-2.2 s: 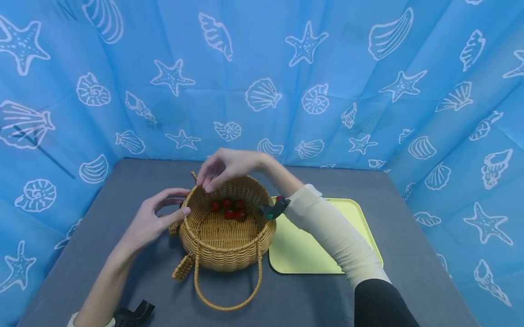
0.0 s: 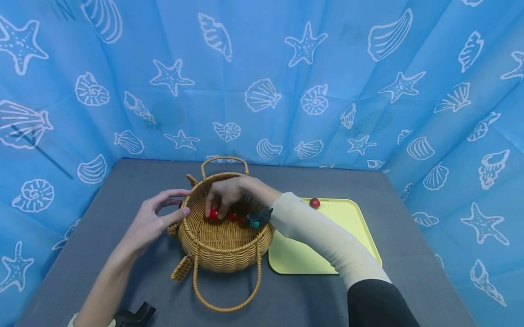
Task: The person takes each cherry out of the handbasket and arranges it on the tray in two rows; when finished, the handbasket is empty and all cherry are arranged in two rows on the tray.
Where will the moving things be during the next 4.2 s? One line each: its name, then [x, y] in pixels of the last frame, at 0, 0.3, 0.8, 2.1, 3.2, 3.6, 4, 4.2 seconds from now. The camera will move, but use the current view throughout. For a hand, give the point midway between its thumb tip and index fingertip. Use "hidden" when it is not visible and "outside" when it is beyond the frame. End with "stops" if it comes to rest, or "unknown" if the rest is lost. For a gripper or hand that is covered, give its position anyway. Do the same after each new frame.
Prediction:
red cherry: [213, 214] [208, 215] [215, 199] [310, 170] [337, 199] [336, 202] stops
right hand: [218, 217] [212, 217] [219, 201] [315, 173] [342, 201] [340, 204] stops

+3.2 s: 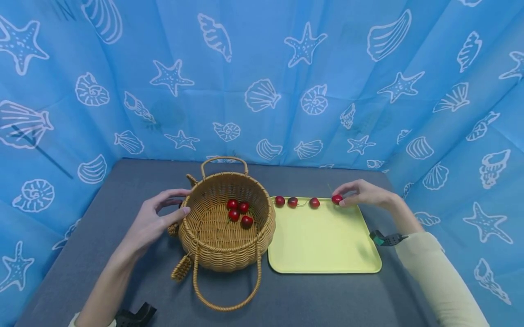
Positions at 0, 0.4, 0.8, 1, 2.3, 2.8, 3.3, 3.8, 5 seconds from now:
right hand: [342, 201] [339, 203] [337, 205] [337, 204] [298, 176] [247, 176] [218, 195] [219, 213] [218, 222]

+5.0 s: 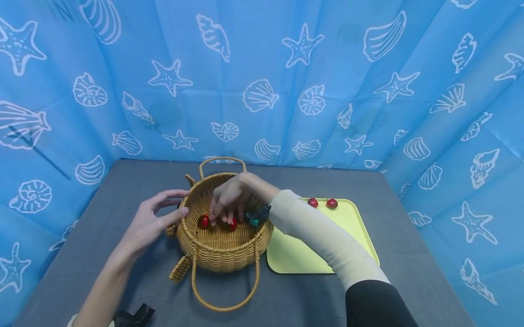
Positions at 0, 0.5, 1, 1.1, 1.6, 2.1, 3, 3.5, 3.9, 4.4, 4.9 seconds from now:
red cherry: [204, 221] [204, 221] [204, 221] [204, 221] [204, 221] [202, 223] [202, 226] [206, 218] [220, 192] [268, 171] [287, 188]
right hand: [217, 222] [218, 221] [221, 222] [221, 221] [213, 216] [206, 220] [207, 224] [211, 215] [227, 191] [274, 173] [293, 190]

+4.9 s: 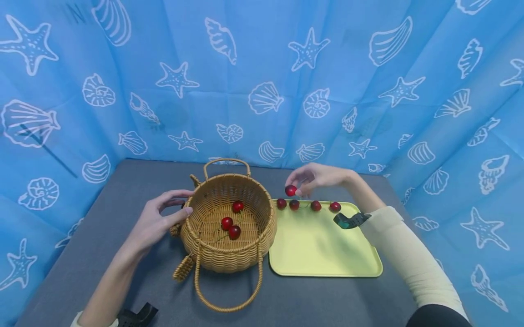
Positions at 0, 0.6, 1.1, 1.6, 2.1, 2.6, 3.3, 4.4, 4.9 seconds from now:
wicker handbasket: [228, 224] [228, 224] [228, 224] [228, 224] [228, 224] [218, 220] [221, 219] [228, 224] [228, 224]
red cherry: [291, 190] [284, 217] stops
right hand: [297, 192] [291, 218] [289, 219] [292, 214] [284, 196] [269, 190] [264, 173] [206, 216] [205, 217]

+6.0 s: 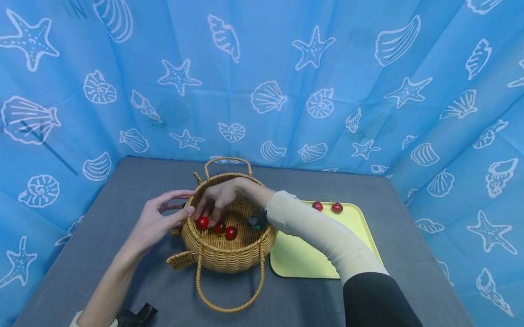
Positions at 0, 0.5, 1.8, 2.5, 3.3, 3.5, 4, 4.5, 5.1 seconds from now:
red cherry: [202, 223] [201, 226] [206, 229] [218, 200] [290, 194] [296, 203] [300, 217] stops
right hand: [207, 223] [208, 223] [209, 230] [222, 201] [295, 197] [301, 206] [304, 219] [303, 219] [310, 211]

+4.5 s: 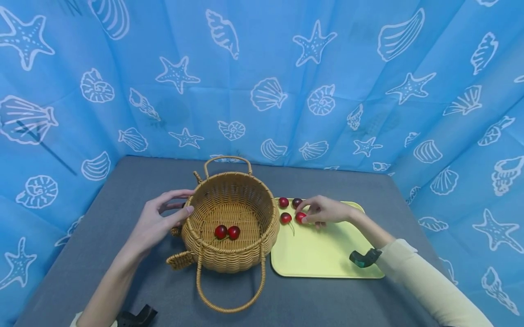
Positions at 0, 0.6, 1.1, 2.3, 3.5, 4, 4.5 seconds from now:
right hand: [304, 219] [312, 210] [277, 187] [219, 227] [223, 233] [224, 233] [220, 223]

